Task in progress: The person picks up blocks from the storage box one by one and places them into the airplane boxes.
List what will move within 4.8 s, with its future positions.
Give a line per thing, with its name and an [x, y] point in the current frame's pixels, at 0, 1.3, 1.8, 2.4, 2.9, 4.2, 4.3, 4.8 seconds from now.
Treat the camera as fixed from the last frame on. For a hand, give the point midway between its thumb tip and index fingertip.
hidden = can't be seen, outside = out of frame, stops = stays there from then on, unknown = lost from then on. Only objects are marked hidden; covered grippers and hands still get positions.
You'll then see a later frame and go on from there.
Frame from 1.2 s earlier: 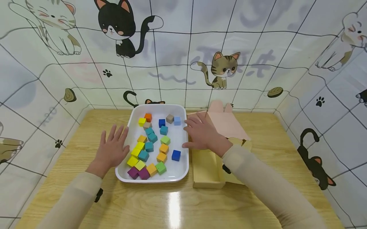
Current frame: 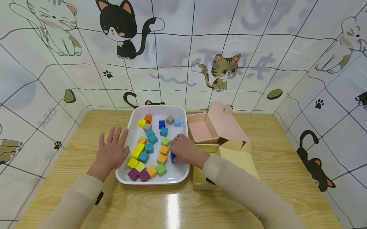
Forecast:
dark blue block: [173, 157] [195, 124] [193, 122] [190, 122] [190, 123] hidden hidden [191, 124]
right hand: [175, 157] [197, 124] [194, 122] [191, 123] [191, 124] [179, 128] [175, 131] [166, 141]

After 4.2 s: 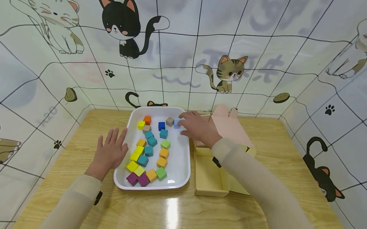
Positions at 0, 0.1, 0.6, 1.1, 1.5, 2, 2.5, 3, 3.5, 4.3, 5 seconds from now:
light green block: [166, 144] [166, 144] [166, 144] [164, 145] [164, 145] [168, 136] [185, 122] [201, 118] [202, 124] [200, 126] [201, 128]
right hand: [181, 131] [177, 134] [168, 143] [166, 144] [166, 145] [170, 136] [188, 123] [204, 119] [204, 124] [197, 124] [201, 124]

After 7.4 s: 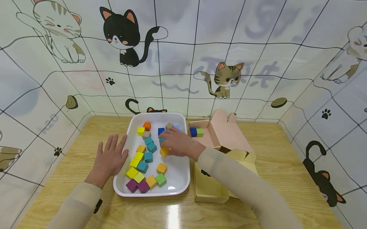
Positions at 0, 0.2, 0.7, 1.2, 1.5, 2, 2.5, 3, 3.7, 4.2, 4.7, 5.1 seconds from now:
orange block: [165, 152] [167, 147] [177, 134] [195, 123] [205, 122] [206, 127] [205, 130] stops
right hand: [166, 153] [169, 148] [180, 134] [199, 125] [208, 125] [209, 128] [208, 130] [207, 130] [206, 129] [192, 132] [170, 154] [163, 166]

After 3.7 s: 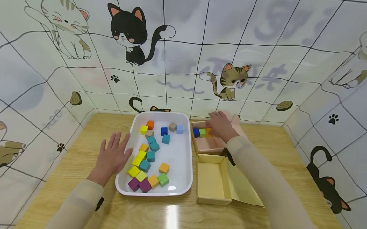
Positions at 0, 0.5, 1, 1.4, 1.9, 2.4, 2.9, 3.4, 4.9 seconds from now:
orange block: [164, 168] [164, 168] [164, 168] [164, 168] [163, 168] [164, 168] [166, 161] [173, 148] [200, 136]
right hand: [210, 130] [196, 132] [174, 154] [166, 166] [164, 170] [165, 169] [167, 163] [175, 150] [200, 138]

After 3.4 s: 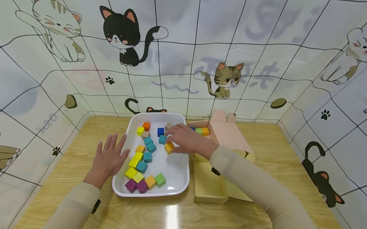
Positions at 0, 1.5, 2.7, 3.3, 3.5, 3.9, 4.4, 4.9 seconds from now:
orange block: [169, 148] [196, 135] stops
right hand: [171, 149] [196, 137] [194, 139] [195, 133] [193, 131] [174, 148] [160, 175] [161, 181]

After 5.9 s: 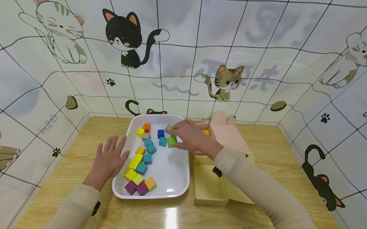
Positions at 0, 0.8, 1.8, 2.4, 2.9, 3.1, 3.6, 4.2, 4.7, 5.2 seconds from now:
green block: [172, 141] [204, 131] [200, 137] stops
right hand: [175, 142] [207, 132] [204, 139] [204, 139] [197, 131] [191, 129] [172, 131] [166, 139] stops

